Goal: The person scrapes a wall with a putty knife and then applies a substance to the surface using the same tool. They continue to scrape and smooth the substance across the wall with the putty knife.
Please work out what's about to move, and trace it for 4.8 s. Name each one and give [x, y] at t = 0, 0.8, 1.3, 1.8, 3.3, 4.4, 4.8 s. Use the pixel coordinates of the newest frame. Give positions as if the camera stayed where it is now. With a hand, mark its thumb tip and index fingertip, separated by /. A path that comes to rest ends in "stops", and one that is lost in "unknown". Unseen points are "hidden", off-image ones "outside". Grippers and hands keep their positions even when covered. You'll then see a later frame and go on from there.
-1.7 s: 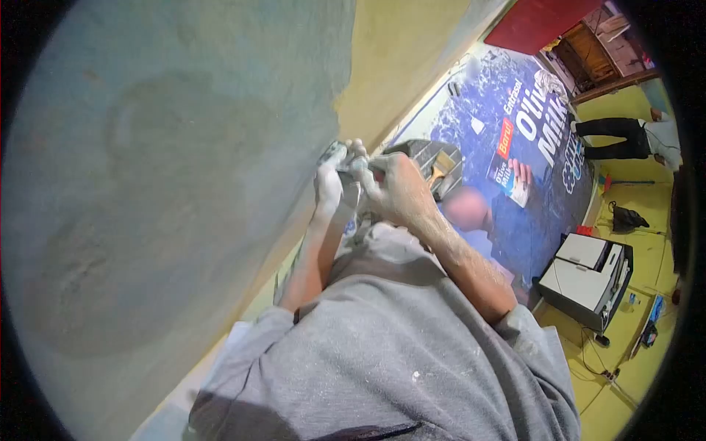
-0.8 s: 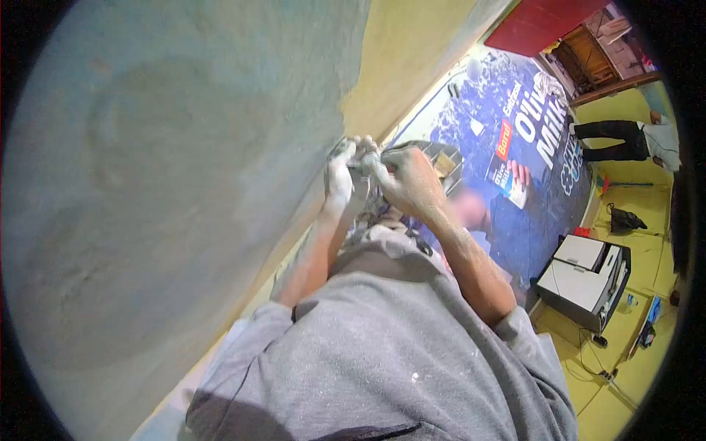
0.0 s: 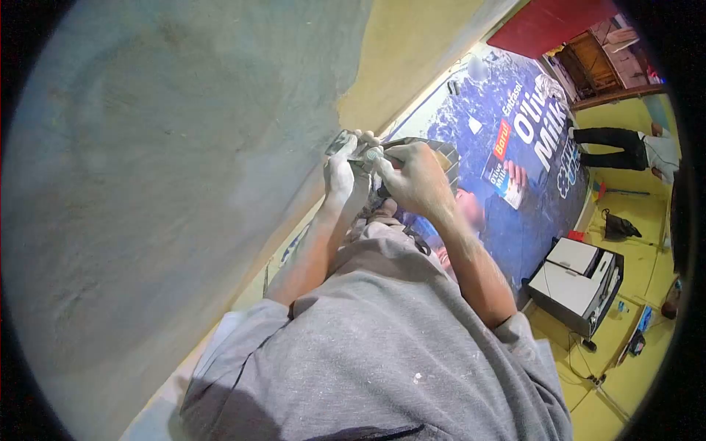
metal putty knife: [371, 155] [347, 183] [350, 185] [351, 179] [360, 168] [368, 161] [367, 174]
left hand: [351, 134]/[358, 131] [325, 160]/[327, 153] [325, 163]/[328, 155] [328, 158]/[333, 150] [338, 145]/[342, 140] [344, 136]/[355, 128] [341, 152]/[346, 146]
right hand: [381, 160]/[386, 162] [349, 194]/[363, 205] [357, 202]/[374, 211] [356, 193]/[372, 204] [365, 178]/[383, 191] [376, 169]/[388, 181] [374, 184]/[389, 194]

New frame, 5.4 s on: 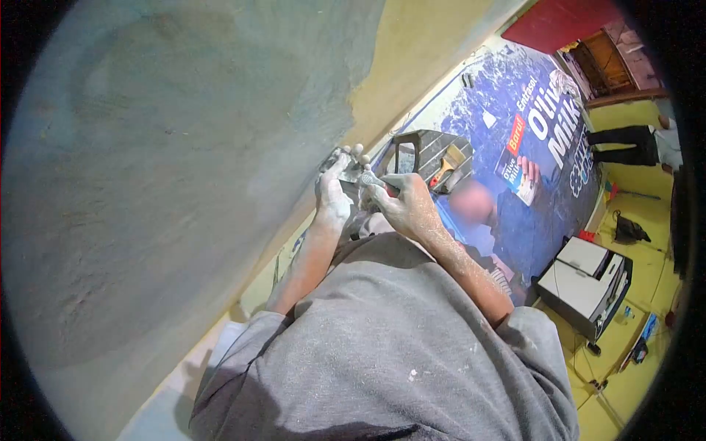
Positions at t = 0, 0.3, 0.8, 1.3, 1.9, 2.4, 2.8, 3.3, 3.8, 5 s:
metal putty knife: [367, 179] [365, 181] [369, 181] [372, 174] [373, 171] [374, 174] [373, 175] [370, 181] [373, 176] [382, 168]
left hand: [344, 156]/[347, 150] [342, 156]/[346, 151] [342, 151]/[347, 146] [344, 146]/[351, 141] [352, 146]/[356, 143] [351, 148]/[354, 145] [348, 150]/[351, 147] [347, 152]/[351, 148] [350, 145]/[354, 142] [358, 140]/[361, 136]
right hand: [373, 189]/[380, 196] [372, 194]/[384, 201] [375, 192]/[391, 207] [380, 184]/[396, 198] [378, 177]/[392, 191] [383, 182]/[398, 196] [379, 186]/[392, 197] [379, 189]/[391, 198] [380, 178]/[394, 192] [390, 178]/[406, 190]

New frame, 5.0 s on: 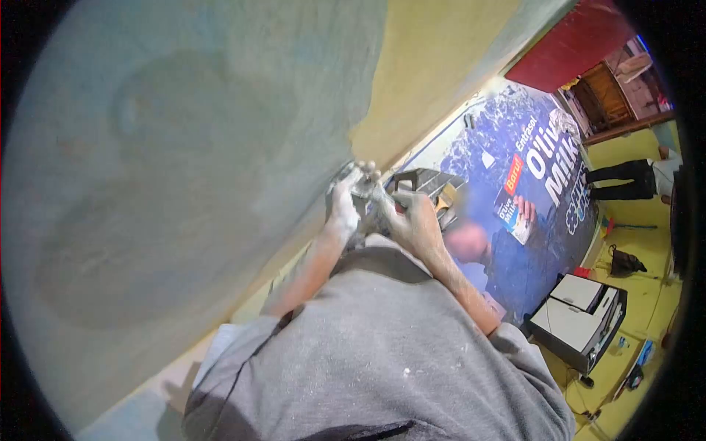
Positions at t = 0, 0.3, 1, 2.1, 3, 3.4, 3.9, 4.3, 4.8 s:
metal putty knife: [376, 191] [374, 188] [366, 203] [374, 195] [379, 182] [379, 176] [386, 177] [381, 177] [378, 177]
left hand: [357, 165]/[360, 162] [358, 169]/[361, 167] [346, 174]/[349, 170] [356, 167]/[363, 164] [359, 159]/[367, 157] [360, 151]/[369, 149] stops
right hand: [381, 197]/[396, 211] [377, 194]/[391, 205] [372, 216]/[377, 213] [379, 207]/[391, 212] [387, 186]/[397, 200] [389, 182]/[401, 204] [399, 183]/[410, 200] [390, 187]/[404, 204] [389, 183]/[402, 197]

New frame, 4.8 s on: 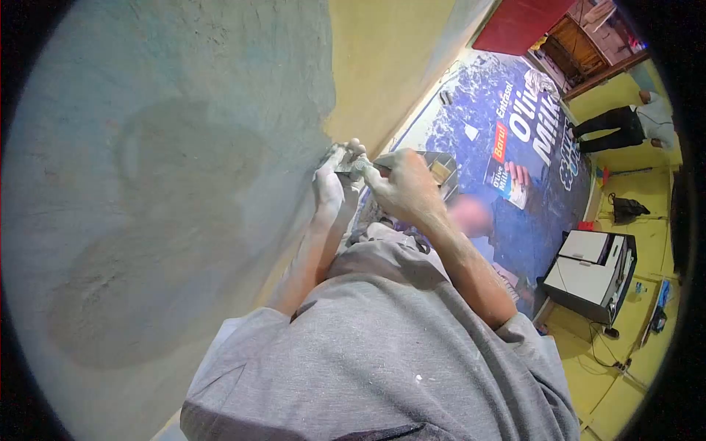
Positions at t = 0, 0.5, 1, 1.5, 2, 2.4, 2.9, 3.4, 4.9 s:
metal putty knife: [360, 166] [359, 165] [357, 160] [364, 161] [365, 169] [361, 169] [366, 165] [363, 165] [425, 237]
left hand: [338, 149]/[351, 144] [342, 151]/[353, 147] [336, 150]/[347, 145] [339, 144]/[345, 139] [343, 145]/[352, 141] [341, 148]/[348, 145] [342, 147]/[347, 142] [339, 148]/[345, 143] [334, 227]/[336, 231]
right hand: [369, 169]/[385, 181] [370, 171]/[383, 183] [362, 160]/[374, 172] [376, 167]/[389, 183] [375, 172]/[386, 185] [368, 172]/[381, 180] [375, 173]/[380, 176] [373, 164]/[383, 176] [430, 249]/[431, 255]

